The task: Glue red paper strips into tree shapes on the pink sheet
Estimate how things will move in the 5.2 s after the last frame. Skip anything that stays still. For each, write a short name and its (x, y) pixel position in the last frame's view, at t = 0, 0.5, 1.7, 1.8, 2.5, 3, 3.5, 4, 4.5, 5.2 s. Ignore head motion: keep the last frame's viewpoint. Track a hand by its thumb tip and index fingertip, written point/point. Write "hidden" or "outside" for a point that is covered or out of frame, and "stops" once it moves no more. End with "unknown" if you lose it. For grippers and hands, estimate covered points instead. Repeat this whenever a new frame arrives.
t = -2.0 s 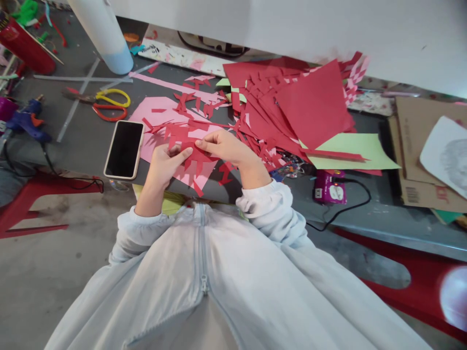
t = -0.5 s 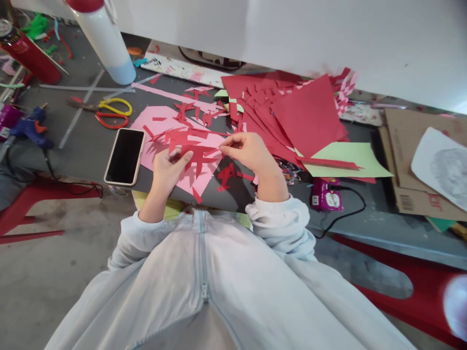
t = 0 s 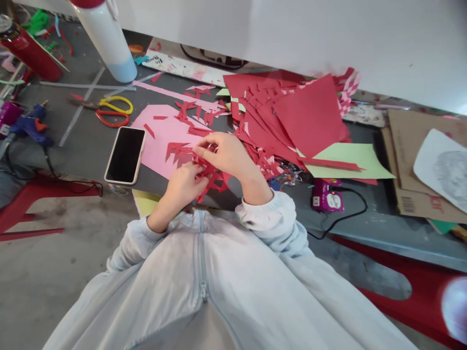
red paper strip tree: (196, 160) (195, 153) (215, 132) (215, 130) (215, 110) (214, 100) (216, 104) (211, 104) (211, 113) (217, 113)
left hand: (207, 176)/(203, 180) (209, 176)/(208, 167) (195, 120)/(196, 122) (191, 111)/(198, 121) (211, 84)/(202, 93) (227, 80)/(210, 98) (228, 94)/(215, 108) (220, 94)/(205, 111) (218, 97)/(202, 124) (217, 132)/(207, 141)
right hand: (194, 150)/(196, 153) (193, 149)/(193, 155) (233, 107)/(229, 120) (231, 109)/(228, 122) (237, 108)/(234, 115) (245, 87)/(234, 104) (231, 68)/(230, 87) (247, 61)/(238, 84) (224, 76)/(226, 94) (243, 55)/(237, 78)

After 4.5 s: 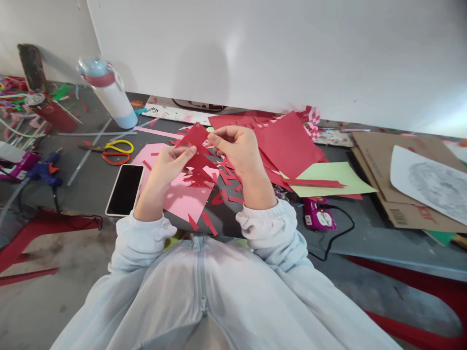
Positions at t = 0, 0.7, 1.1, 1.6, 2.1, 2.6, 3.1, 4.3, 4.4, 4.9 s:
red paper strip tree: (198, 156) (204, 154) (198, 165) (190, 167) (184, 163) (176, 161) (173, 157) (185, 177) (186, 176) (183, 159)
left hand: (201, 145)/(192, 163) (204, 169)/(198, 175) (198, 161)/(192, 171) (192, 161)/(189, 165) (182, 153)/(179, 159) (168, 148)/(167, 152) (166, 144)/(164, 148) (180, 179)/(176, 178) (181, 180)/(177, 175) (178, 177)/(176, 176)
right hand: (203, 132)/(208, 140) (217, 115)/(217, 127) (219, 123)/(211, 146) (199, 150)/(204, 163) (190, 160)/(194, 171) (201, 168)/(205, 173) (202, 186)/(205, 193) (201, 199)/(205, 210) (201, 201)/(205, 211) (215, 199)/(218, 208)

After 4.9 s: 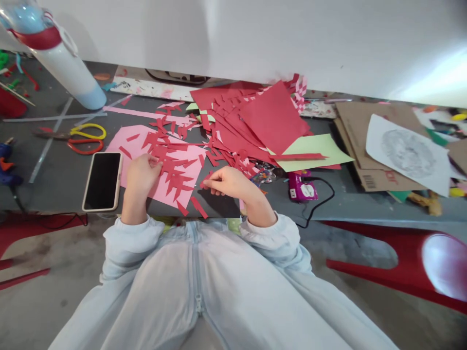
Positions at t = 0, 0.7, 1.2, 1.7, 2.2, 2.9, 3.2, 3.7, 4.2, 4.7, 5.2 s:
large red paper sheet: (274, 118) (274, 118) (274, 118) (288, 102) (289, 87) (309, 80) (308, 81) (299, 82) (311, 74) (304, 61) (280, 87)
pink and red woven paper: (298, 92) (298, 92) (298, 92) (298, 92) (298, 92) (298, 92) (298, 92) (298, 92) (298, 92) (298, 92) (304, 76)
left hand: (160, 164)/(158, 163) (200, 159)/(194, 160) (216, 162)/(207, 168) (213, 162)/(206, 167) (213, 164)/(203, 170) (239, 158)/(234, 155) (264, 141)/(260, 134) (257, 143)/(251, 137) (254, 148)/(247, 144) (251, 135)/(245, 128) (249, 115)/(249, 105)
right hand: (202, 183)/(205, 192) (257, 176)/(260, 184) (274, 144)/(271, 149) (267, 136)/(263, 134) (290, 105)/(279, 93) (330, 83)/(312, 80) (336, 83)/(314, 84) (330, 86)/(304, 87) (348, 74)/(321, 74) (337, 76)/(312, 84) (296, 100)/(281, 102)

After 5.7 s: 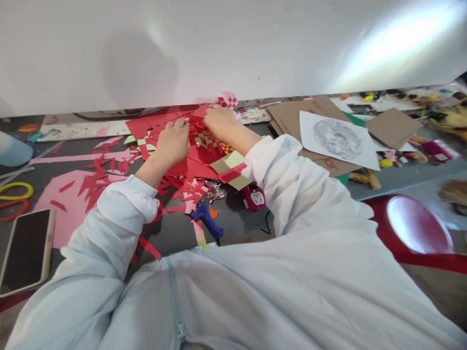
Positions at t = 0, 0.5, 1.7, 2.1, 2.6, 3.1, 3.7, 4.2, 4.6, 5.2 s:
large red paper sheet: (201, 114) (201, 104) (199, 122) (204, 122) (208, 120) (220, 119) (210, 124) (207, 141) stops
small red paper strip: hidden hidden hidden hidden hidden hidden (201, 141) (194, 151) (192, 156) (194, 159)
pink and red woven paper: (226, 102) (227, 98) (225, 105) (226, 105) (226, 107) (226, 113) stops
left hand: (186, 140)/(188, 128) (185, 145)/(186, 139) (199, 147)/(193, 138) (202, 143)/(202, 144) (201, 139)/(201, 144) (190, 140)/(191, 144) (194, 140)/(197, 138) (196, 148)/(198, 149) (191, 151)/(193, 146) (193, 164)/(193, 168)
right hand: (210, 124)/(206, 126) (209, 119)/(210, 119) (212, 140)/(208, 139) (213, 139)/(210, 139) (212, 135)/(213, 138) (221, 133)/(223, 133) (210, 140)/(209, 138) (201, 147)/(195, 143) (196, 150)/(194, 148) (198, 154)/(198, 156)

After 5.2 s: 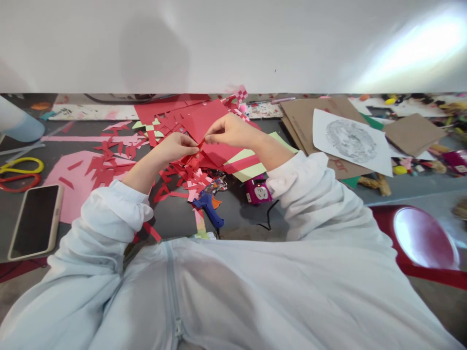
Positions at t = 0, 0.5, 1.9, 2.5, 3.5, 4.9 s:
red paper strip tree: (104, 169) (104, 169) (104, 169) (118, 196) (114, 190) (114, 188)
small red paper strip: (200, 147) (201, 146) (184, 162) (152, 178) (148, 184) (147, 188)
left hand: (199, 151)/(199, 156) (204, 154)/(200, 149) (186, 182)/(182, 187) (106, 199)/(111, 194) (134, 208)/(137, 201) (135, 205)/(131, 195)
right hand: (204, 141)/(205, 144) (203, 144)/(201, 146) (188, 150)/(189, 148) (152, 172)/(152, 169) (152, 186)/(147, 188) (153, 193)/(143, 191)

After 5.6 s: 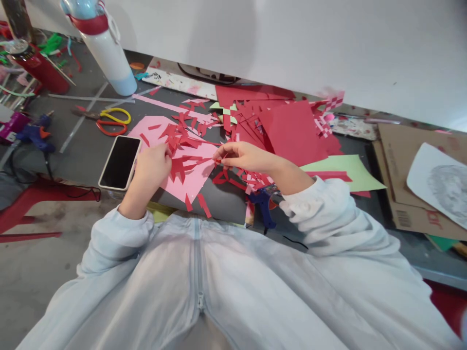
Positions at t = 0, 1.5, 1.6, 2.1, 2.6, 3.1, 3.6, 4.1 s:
red paper strip tree: (177, 149) (180, 153) (177, 153) (177, 154) (173, 150) (172, 148) (174, 147) (187, 150)
small red paper strip: (217, 160) (211, 161) (211, 161) (206, 178) (198, 179) (200, 178) (206, 178) hidden
left hand: (165, 157)/(170, 158) (176, 166)/(184, 163) (175, 165)/(183, 157) (178, 175)/(183, 171) (188, 187)/(197, 182) (191, 184)/(197, 181) (206, 180)/(207, 185) (220, 182)/(218, 188)
right hand: (221, 165)/(214, 162) (214, 166)/(210, 161) (216, 165)/(211, 162) (211, 182)/(208, 178) (202, 182)/(200, 181) (203, 181)/(201, 182) (207, 181)/(206, 182) (267, 202)/(274, 198)

